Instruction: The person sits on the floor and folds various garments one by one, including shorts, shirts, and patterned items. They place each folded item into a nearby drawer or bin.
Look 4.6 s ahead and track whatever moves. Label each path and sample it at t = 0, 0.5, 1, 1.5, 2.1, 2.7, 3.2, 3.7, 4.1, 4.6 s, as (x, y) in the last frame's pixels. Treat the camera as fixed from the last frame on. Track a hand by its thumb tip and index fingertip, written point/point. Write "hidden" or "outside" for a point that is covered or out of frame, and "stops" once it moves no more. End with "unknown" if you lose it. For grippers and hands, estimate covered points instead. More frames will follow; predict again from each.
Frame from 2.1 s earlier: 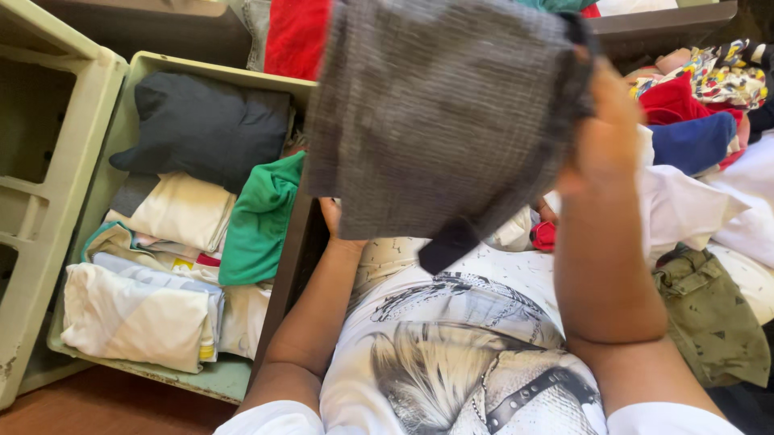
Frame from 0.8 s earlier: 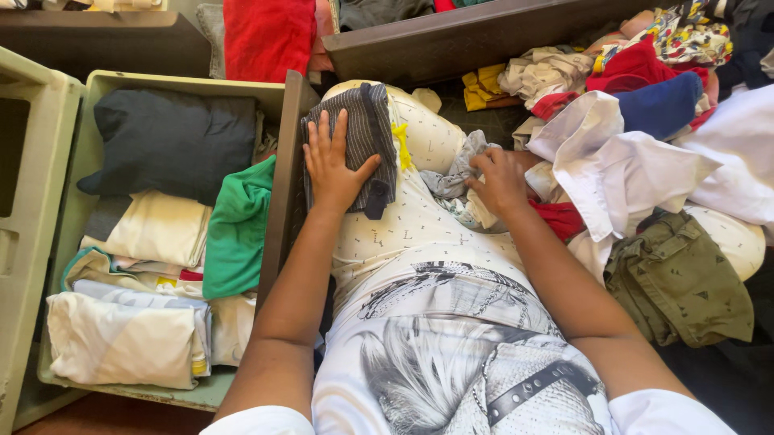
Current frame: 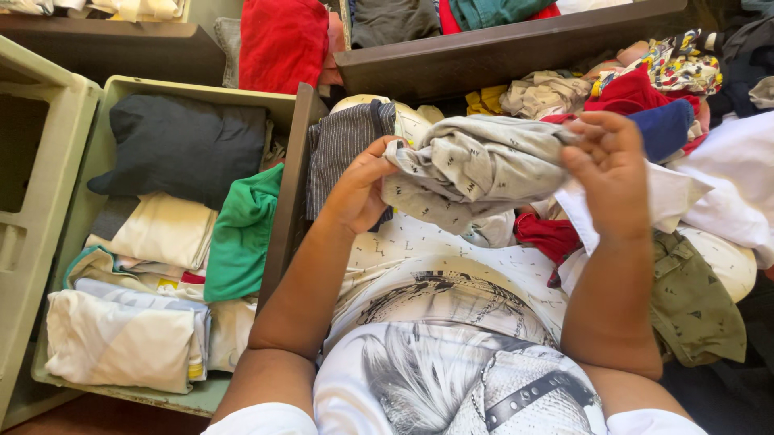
light gray garment with small black print: (478, 167) hidden (474, 194) hidden (592, 54) (618, 64) (377, 133) (375, 153) (383, 158) (388, 159)
left hand: (398, 162)/(406, 148) (384, 161)/(389, 144) (432, 121)/(410, 78) (430, 152)/(441, 150) (376, 52)/(375, 32) (400, 78)/(395, 23) (285, 74)/(273, 51) (371, 218)/(351, 196) (372, 221)/(355, 207) (365, 224)/(370, 215)
right hand: (561, 153)/(582, 118) (568, 144)/(570, 137) (562, 179)/(571, 130) (623, 114)/(620, 113) (688, 100)/(694, 85) (718, 20)/(724, 5) (487, 93)/(486, 70) (435, 210)/(427, 185) (442, 207)/(428, 173) (464, 198)/(463, 186)

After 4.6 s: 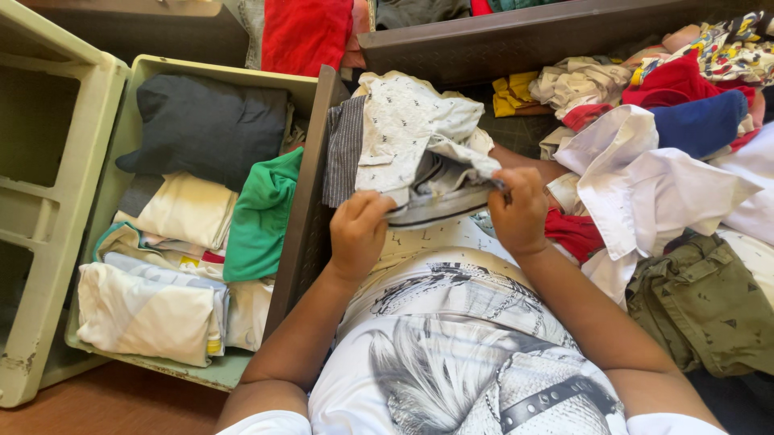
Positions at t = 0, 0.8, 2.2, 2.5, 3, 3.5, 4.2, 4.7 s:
light gray garment with small black print: (421, 147) (458, 96) (383, 143) (384, 136) (337, 158) (353, 200) (357, 127) (334, 53)
left hand: (386, 214)/(392, 205) (382, 101)/(395, 87) (413, 204)/(386, 156) (441, 198)/(401, 144) (389, 214)/(385, 195) (342, 225)/(345, 216) (315, 103)/(289, 61) (275, 29)/outside
right hand: (489, 191)/(488, 178) (511, 129)/(501, 106) (457, 166)/(449, 163) (446, 149)/(438, 121) (348, 213)/(325, 193) (357, 191)/(352, 169) (453, 140)/(441, 130) (486, 161)/(478, 156)

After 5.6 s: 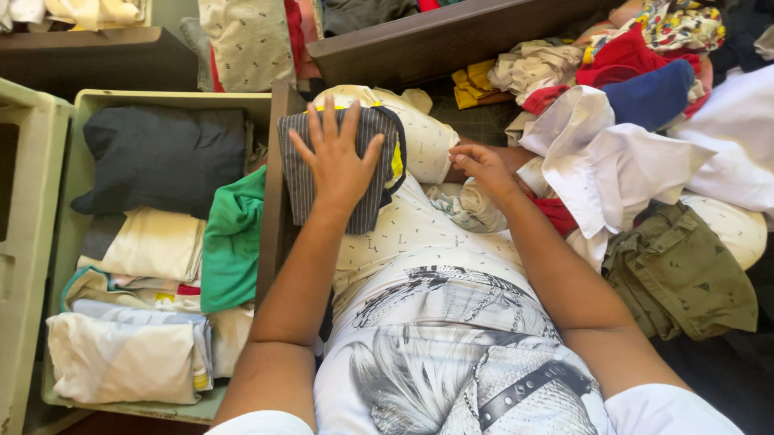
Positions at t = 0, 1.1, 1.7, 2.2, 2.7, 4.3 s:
white collared shirt: (611, 163) (566, 193) (566, 220) (544, 183) (572, 60) (553, 129)
left hand: (372, 139)/(348, 102) (467, 206)/(472, 197) (506, 190)/(503, 183) (470, 107)/(476, 112) (419, 83)/outside (386, 46)/(422, 32)
right hand: (460, 159)/(453, 152) (515, 197)/(488, 173) (588, 306)/(573, 283) (681, 237)/(681, 209) (696, 72)/(699, 34) outside

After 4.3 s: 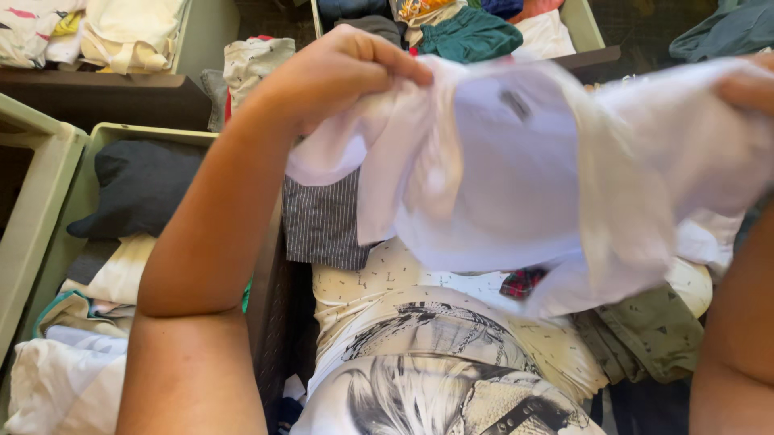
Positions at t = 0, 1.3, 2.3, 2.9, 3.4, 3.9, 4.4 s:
white collared shirt: (532, 175) (552, 52) (346, 207) (349, 169) (345, 173) (401, 165) (436, 203)
left hand: (397, 91)/(428, 83) (386, 56)/(391, 31) (330, 306)/(328, 289) (321, 182)/(298, 159) (325, 231)/(301, 208) (348, 200)/(360, 162) (412, 209)/(425, 198)
right hand: (679, 67)/(660, 70) (641, 129)/(645, 98) (355, 262)/(331, 238) (364, 247)/(348, 198) (353, 254)/(346, 196) (418, 202)/(409, 184) (456, 192)/(450, 186)

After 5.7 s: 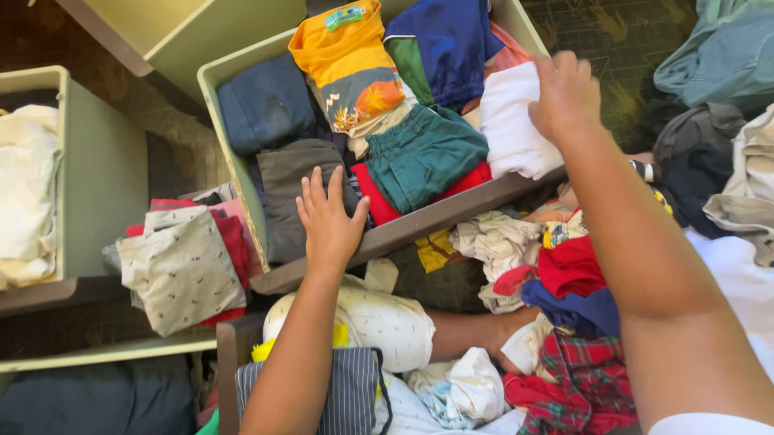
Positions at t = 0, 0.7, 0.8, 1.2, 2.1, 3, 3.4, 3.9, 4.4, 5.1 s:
white collared shirt: (518, 123) (493, 149) (504, 139) (513, 131) stops
colorful cartoon-print garment: (605, 211) (605, 211) (605, 211) (615, 223) (475, 401) (485, 414) (480, 424) (418, 406) (448, 429) outside
left hand: (367, 201)/(337, 167) (368, 210)/(343, 173) (366, 208)/(342, 172) (353, 201)/(333, 175) (443, 341)/(442, 326) (365, 339)/(374, 309) (341, 342)/(351, 306) (395, 357)/(419, 337) (378, 358)/(413, 354) (315, 428)/(327, 408)
right hand: (532, 117)/(535, 80) (503, 193)/(478, 123) (495, 183)/(483, 116) (580, 199)/(584, 162) (492, 427)/(492, 403) (598, 385)/(562, 355) outside/(562, 402) (543, 351)/(503, 333) (572, 372)/(544, 336) (657, 405)/(615, 361)

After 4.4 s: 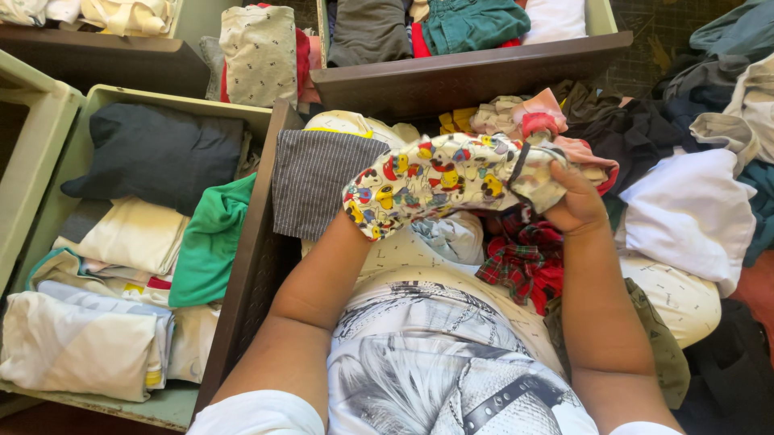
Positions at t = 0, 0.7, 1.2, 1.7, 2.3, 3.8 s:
colorful cartoon-print garment: (447, 179) (478, 150) (372, 143) (347, 171) (332, 143) (340, 172)
left hand: (402, 145)/(430, 151) (362, 113)/(372, 111) (257, 161)/(262, 152) (426, 231)/(434, 186) (315, 138)/(341, 131) (366, 232)/(334, 195)
right hand: (552, 165)/(537, 147) (609, 158)/(587, 140) (478, 198)/(471, 173) (463, 219)/(452, 197) (494, 180)/(485, 169) (384, 193)/(391, 145)

